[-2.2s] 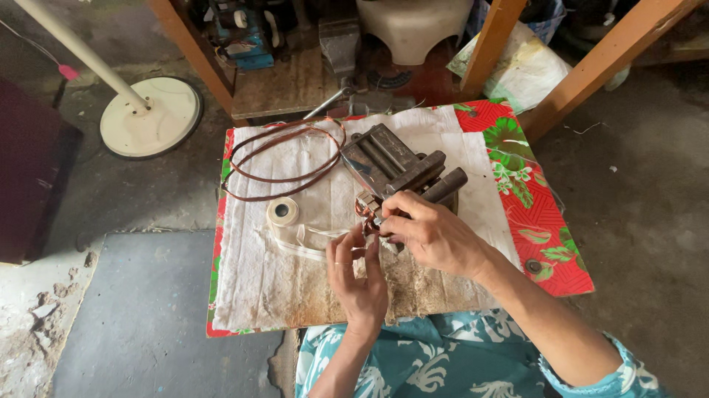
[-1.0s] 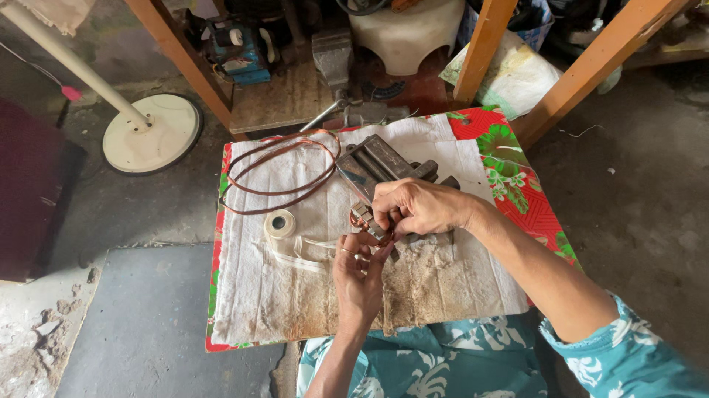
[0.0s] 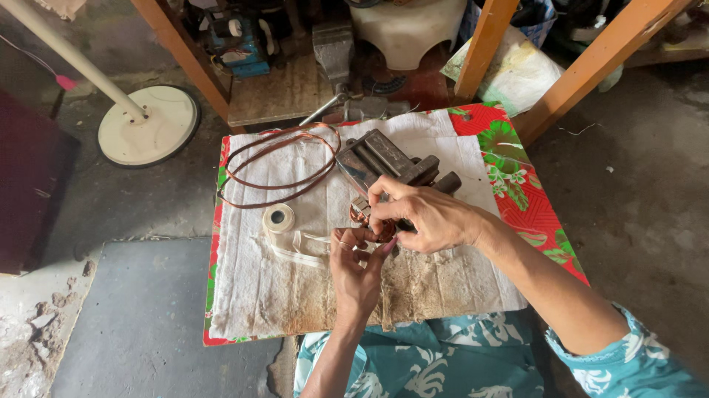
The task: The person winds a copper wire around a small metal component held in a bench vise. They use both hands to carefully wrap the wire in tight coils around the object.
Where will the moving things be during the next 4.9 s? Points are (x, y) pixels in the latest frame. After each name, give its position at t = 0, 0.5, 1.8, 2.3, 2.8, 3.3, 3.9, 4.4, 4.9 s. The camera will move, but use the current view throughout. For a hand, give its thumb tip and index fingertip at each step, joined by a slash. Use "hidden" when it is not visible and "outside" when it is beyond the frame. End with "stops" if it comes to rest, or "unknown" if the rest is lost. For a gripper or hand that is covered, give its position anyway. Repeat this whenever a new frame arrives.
left hand: (390, 246)/(374, 239) (392, 249)/(379, 236) (378, 238)/(365, 223) (387, 241)/(376, 239) (387, 246)/(379, 240) (392, 250)/(362, 237) (393, 252)/(356, 227) stops

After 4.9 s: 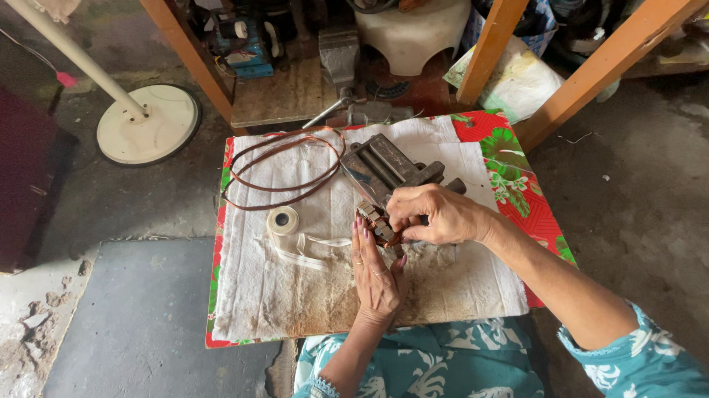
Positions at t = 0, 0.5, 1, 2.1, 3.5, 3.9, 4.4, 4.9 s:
left hand: (399, 255)/(366, 229) (398, 253)/(367, 229) (402, 251)/(378, 243) (398, 252)/(382, 236) stops

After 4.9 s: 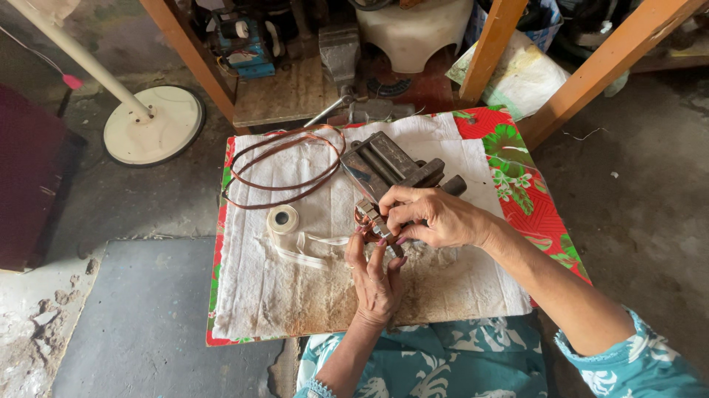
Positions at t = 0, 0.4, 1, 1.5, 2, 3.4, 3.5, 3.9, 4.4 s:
left hand: (399, 256)/(381, 241) (399, 255)/(381, 241) (399, 255)/(381, 241) (399, 255)/(379, 241) (369, 252)/(368, 240) (370, 226)/(371, 234) (371, 223)/(368, 237) (369, 220)/(367, 232) (370, 218)/(368, 230)
right hand: (403, 244)/(398, 232) (401, 243)/(395, 232) (402, 248)/(401, 234) (396, 250)/(396, 235) (398, 253)/(398, 235) (391, 214)/(396, 208) (389, 215)/(395, 207) (386, 219)/(390, 209) (384, 212)/(382, 206)

